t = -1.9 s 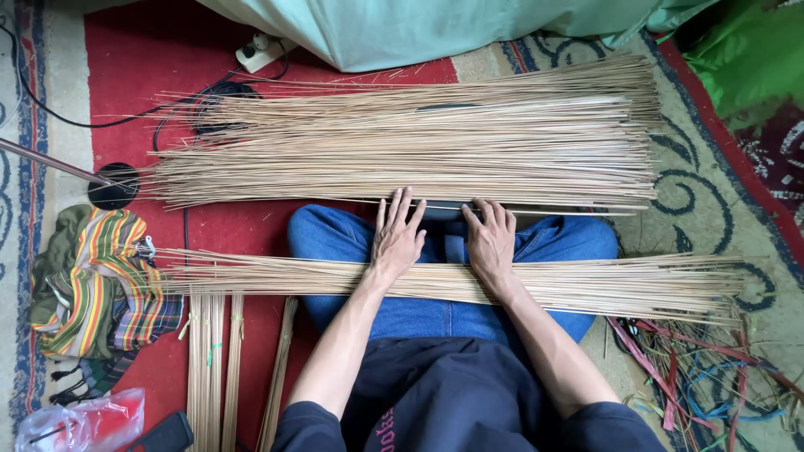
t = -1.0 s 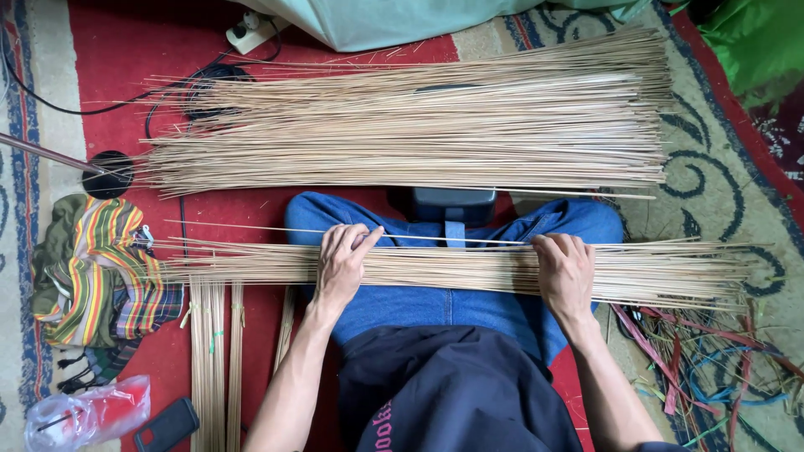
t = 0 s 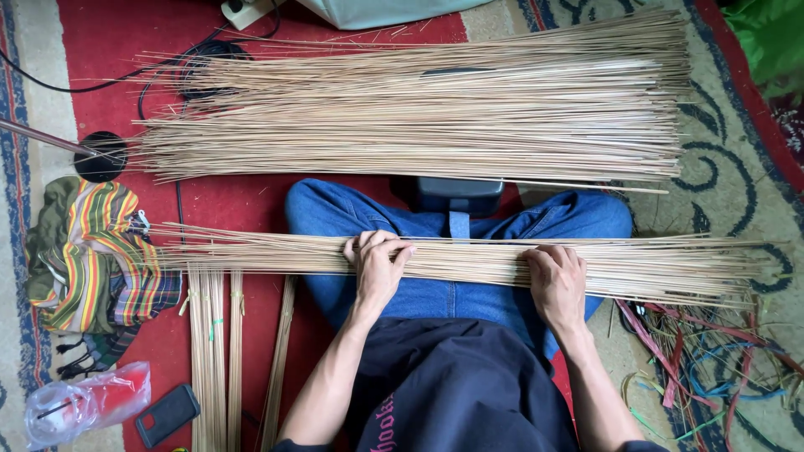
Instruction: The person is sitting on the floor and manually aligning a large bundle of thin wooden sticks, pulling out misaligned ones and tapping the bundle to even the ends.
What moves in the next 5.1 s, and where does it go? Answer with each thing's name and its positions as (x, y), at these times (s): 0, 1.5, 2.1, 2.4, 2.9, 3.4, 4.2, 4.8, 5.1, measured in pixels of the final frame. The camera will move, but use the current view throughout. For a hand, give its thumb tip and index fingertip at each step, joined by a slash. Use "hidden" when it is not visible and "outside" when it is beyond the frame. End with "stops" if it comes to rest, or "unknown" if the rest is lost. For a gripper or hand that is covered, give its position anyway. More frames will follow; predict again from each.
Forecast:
thin wooden stick: hidden (446, 184) (447, 196) (458, 209) (457, 249) hidden hidden hidden hidden
thin wooden stick: hidden hidden hidden hidden hidden (420, 185) (402, 190) (395, 224) (402, 248)
left hand: (414, 249)/(412, 247) (417, 209)/(422, 179) (412, 201)/(415, 189) (404, 206)/(401, 201) (394, 255)/(389, 250) (431, 215)/(426, 187) (421, 211)/(426, 189) (363, 223)/(368, 221) (371, 254)/(376, 251)
right hand: (527, 258)/(524, 256) (491, 199)/(487, 183) (491, 197)/(493, 197) (517, 217)/(520, 215) (526, 266)/(531, 261) (479, 212)/(482, 188) (484, 203)/(481, 199) (547, 243)/(546, 242) (559, 268)/(558, 262)

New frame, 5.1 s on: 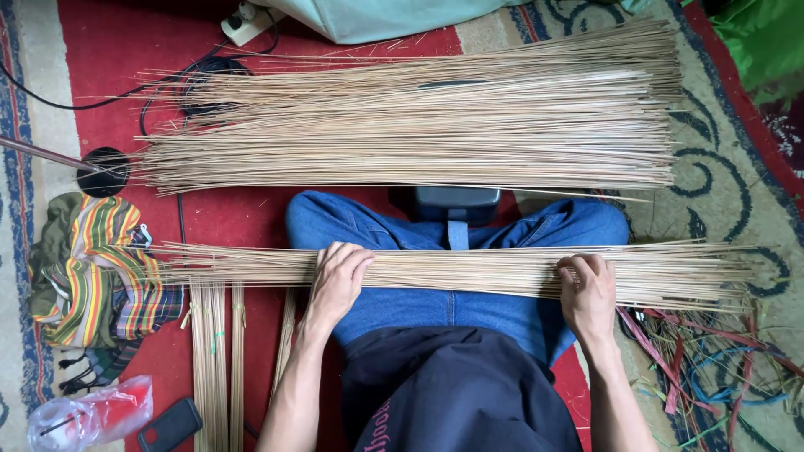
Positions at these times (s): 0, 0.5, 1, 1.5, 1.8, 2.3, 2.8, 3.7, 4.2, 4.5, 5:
thin wooden stick: hidden hidden (434, 187) (435, 190) (435, 197) (420, 233) (429, 242) hidden hidden hidden hidden
left hand: (372, 260)/(377, 257) (415, 228)/(409, 205) (435, 215)/(425, 183) (427, 210)/(425, 188) (409, 195)/(407, 191) (374, 237)/(386, 229) (377, 250)/(393, 248) (437, 218)/(427, 177) (430, 214)/(432, 178) (428, 211)/(432, 183) (427, 211)/(430, 187)
right hand: (560, 271)/(558, 265) (486, 230)/(491, 210) (474, 207)/(476, 188) (482, 204)/(477, 191) (493, 205)/(482, 202) (531, 248)/(526, 246) (531, 263)/(523, 259) (473, 199)/(475, 180) (479, 200)/(477, 182) (484, 200)/(478, 187) (484, 202)/(479, 192)

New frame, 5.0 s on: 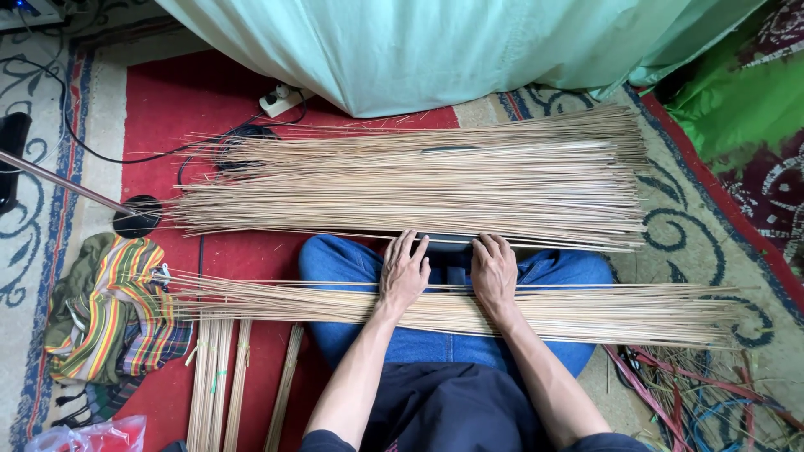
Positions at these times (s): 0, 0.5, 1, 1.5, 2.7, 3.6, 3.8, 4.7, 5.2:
slim bundle of thin wooden sticks: (448, 311) (448, 311) (448, 311) (448, 311) (448, 311) (443, 315) (443, 324) (437, 359) (439, 364)
thin wooden stick: (446, 241) (447, 242) (446, 243) (445, 247) (436, 272) hidden hidden hidden hidden
left hand: (427, 257)/(429, 237) (423, 256)/(427, 238) (422, 257)/(427, 240) (421, 258)/(424, 243) (387, 272)/(390, 268) (422, 344)/(405, 300) (426, 337)/(411, 307) (414, 356)/(403, 337) (411, 364)/(405, 341)
right hand: (475, 249)/(471, 240) (478, 252)/(470, 242) (478, 253)/(470, 241) (479, 256)/(470, 246) (516, 278)/(512, 277) (495, 331)/(509, 295) (476, 345)/(485, 301) (463, 365)/(462, 345) (460, 354)/(464, 343)

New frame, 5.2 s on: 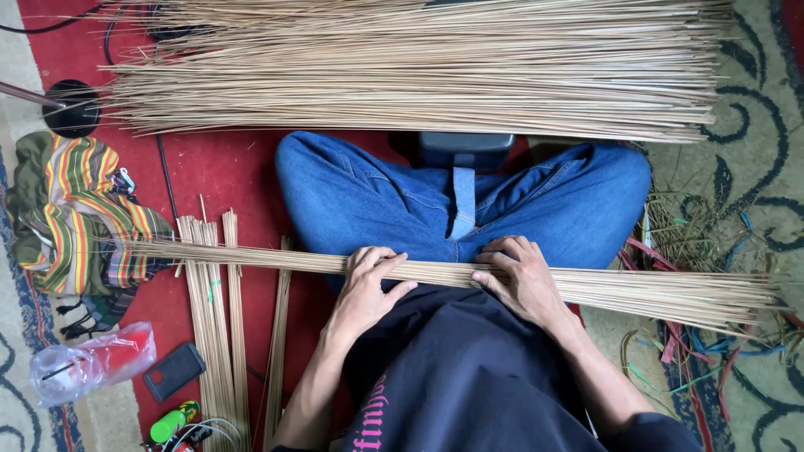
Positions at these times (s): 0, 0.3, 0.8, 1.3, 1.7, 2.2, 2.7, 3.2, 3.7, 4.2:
thin wooden stick: hidden hidden hidden (461, 144) (469, 155) (485, 188) (469, 245) (468, 274) hidden hidden
left hand: (415, 283)/(408, 258) (417, 220)/(410, 191) (444, 182)/(436, 135) (433, 175)/(435, 138) (419, 159)/(424, 143) (423, 183)/(419, 177) (406, 242)/(403, 238) (412, 264)/(403, 268) (416, 214)/(415, 200) (420, 171)/(430, 129)
right hand: (471, 277)/(477, 262) (488, 217)/(494, 195) (482, 173)/(499, 135) (503, 163)/(497, 143) (510, 158)/(498, 154) (544, 195)/(539, 194) (539, 254)/(537, 252) (547, 272)/(542, 277) (524, 209)/(527, 182) (497, 166)/(506, 128)

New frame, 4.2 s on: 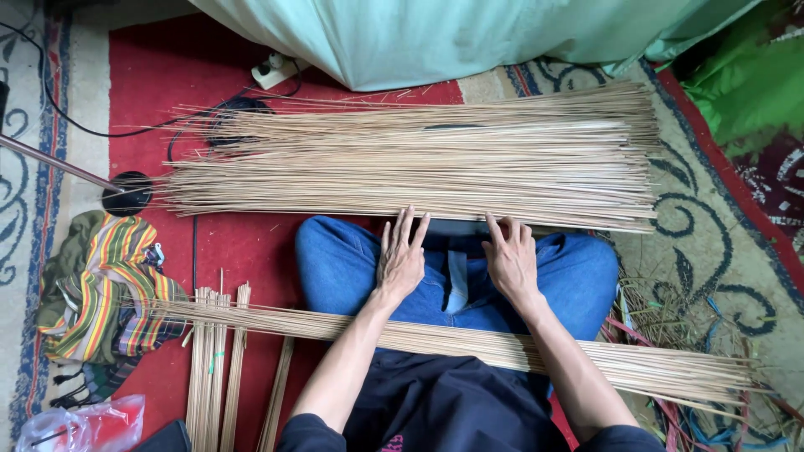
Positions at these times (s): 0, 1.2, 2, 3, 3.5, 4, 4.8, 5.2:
thin wooden stick: hidden (451, 228) (454, 269) (456, 316) hidden hidden hidden hidden
left hand: (420, 248)/(428, 213) (421, 235)/(416, 221) (430, 266)/(415, 239) (427, 325)/(424, 321) (429, 325)/(421, 325) (434, 256)/(423, 221) (424, 239)/(428, 223) (424, 235)/(418, 230)
right hand: (483, 245)/(488, 215) (497, 233)/(496, 232) (549, 268)/(547, 265) (531, 330)/(527, 330) (517, 336)/(521, 334) (471, 254)/(480, 231) (488, 241)/(480, 232) (496, 246)/(498, 244)

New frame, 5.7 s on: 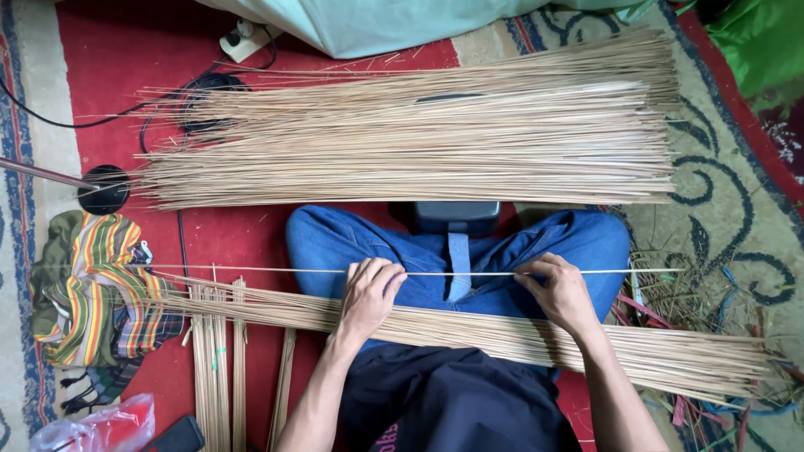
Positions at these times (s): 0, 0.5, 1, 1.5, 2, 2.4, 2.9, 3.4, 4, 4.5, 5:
thin wooden stick: (421, 274) (440, 312) hidden hidden hidden hidden hidden hidden hidden hidden hidden
thin wooden stick: hidden hidden hidden hidden (444, 203) (446, 217) (428, 233) (432, 307) hidden hidden hidden
left hand: (409, 276)/(405, 271) (427, 308)/(424, 308) (422, 275)/(418, 258) (420, 236)/(415, 198) (417, 233)/(413, 202) (407, 225)/(411, 210) (411, 235)/(413, 229) (417, 307)/(414, 307) (420, 304)/(413, 296) (438, 235)/(424, 202) (430, 232)/(424, 200)
right hand: (517, 278)/(516, 274) (545, 327)/(543, 328) (503, 293)/(507, 275) (473, 228)/(479, 194) (480, 229)/(478, 201) (486, 224)/(476, 211) (495, 234)/(496, 234) (521, 320)/(523, 321) (512, 293)/(519, 279) (465, 237)/(470, 205) (482, 228)/(477, 204)

